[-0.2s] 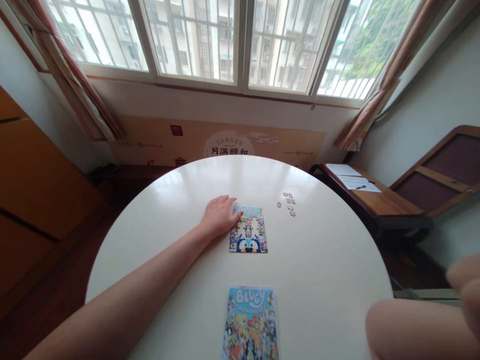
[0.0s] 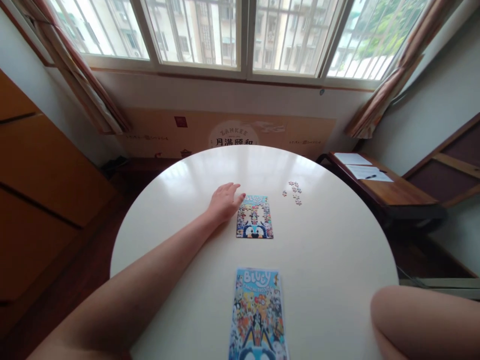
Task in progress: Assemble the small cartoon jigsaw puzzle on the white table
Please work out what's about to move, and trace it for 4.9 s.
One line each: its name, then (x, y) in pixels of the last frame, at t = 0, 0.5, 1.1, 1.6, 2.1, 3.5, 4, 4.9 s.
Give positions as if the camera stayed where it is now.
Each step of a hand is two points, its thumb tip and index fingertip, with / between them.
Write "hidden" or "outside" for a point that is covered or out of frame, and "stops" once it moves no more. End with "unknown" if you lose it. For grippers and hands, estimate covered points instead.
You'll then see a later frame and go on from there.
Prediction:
small cartoon jigsaw piece: hidden hidden hidden hidden hidden (290, 186) (280, 184) (256, 193)
left hand: (243, 193)/(239, 185) (240, 191)/(238, 184) (229, 181)/(231, 177) (231, 184)/(231, 179) unknown

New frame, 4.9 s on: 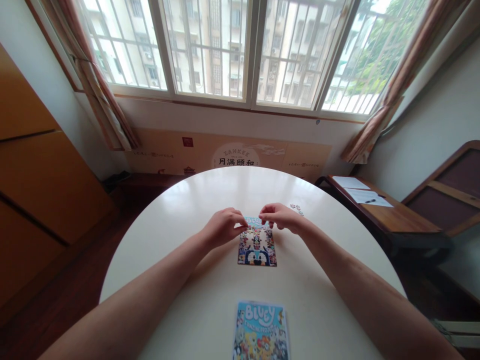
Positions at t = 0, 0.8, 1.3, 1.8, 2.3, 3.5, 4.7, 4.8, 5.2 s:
small cartoon jigsaw piece: (260, 216) (252, 232) (250, 232) hidden hidden hidden hidden hidden hidden
small cartoon jigsaw piece: hidden hidden hidden hidden (300, 222) (301, 219) (267, 230) (265, 229) (264, 227)
left hand: (246, 228)/(248, 230) (244, 234)/(247, 237) (245, 230)/(249, 228) (246, 219)/(245, 210) (251, 228)/(244, 208) (246, 209)/(247, 205) (247, 220)/(250, 216) stops
right hand: (257, 220)/(260, 221) (254, 233)/(255, 232) (253, 234)/(256, 232) (278, 190)/(285, 201) (332, 199)/(329, 198) (302, 220)/(303, 221) (266, 232)/(265, 230) (266, 229)/(263, 228) (265, 227)/(261, 227)

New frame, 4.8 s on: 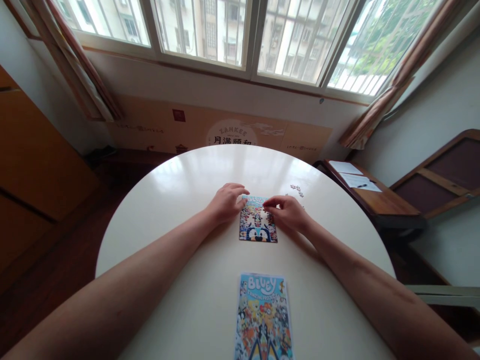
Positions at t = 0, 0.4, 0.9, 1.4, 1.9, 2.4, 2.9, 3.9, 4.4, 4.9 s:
left hand: (246, 199)/(250, 195) (246, 200)/(250, 196) (245, 200)/(248, 196) (244, 200)/(247, 197) (247, 203)/(253, 200) (259, 216)/(263, 208) (260, 217)/(264, 209) (263, 220)/(266, 210) (250, 192)/(250, 181) (244, 188)/(246, 181)
right hand: (265, 208)/(262, 206) (264, 206)/(260, 206) (264, 205)/(263, 206) (276, 208)/(261, 209) (293, 194)/(278, 193) (326, 181)/(314, 181) (315, 187)/(305, 187) (312, 187)/(305, 178) (296, 186)/(291, 186) (296, 197)/(293, 194)

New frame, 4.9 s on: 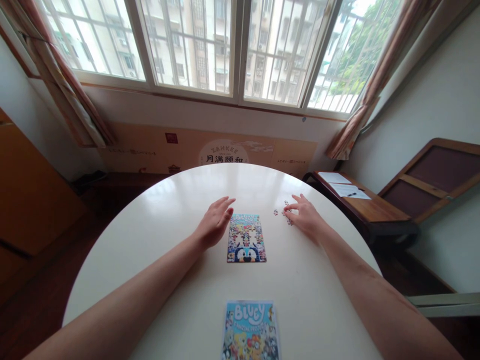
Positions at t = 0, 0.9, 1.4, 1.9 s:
right hand: (286, 212)/(284, 210) (291, 218)/(290, 218) unknown

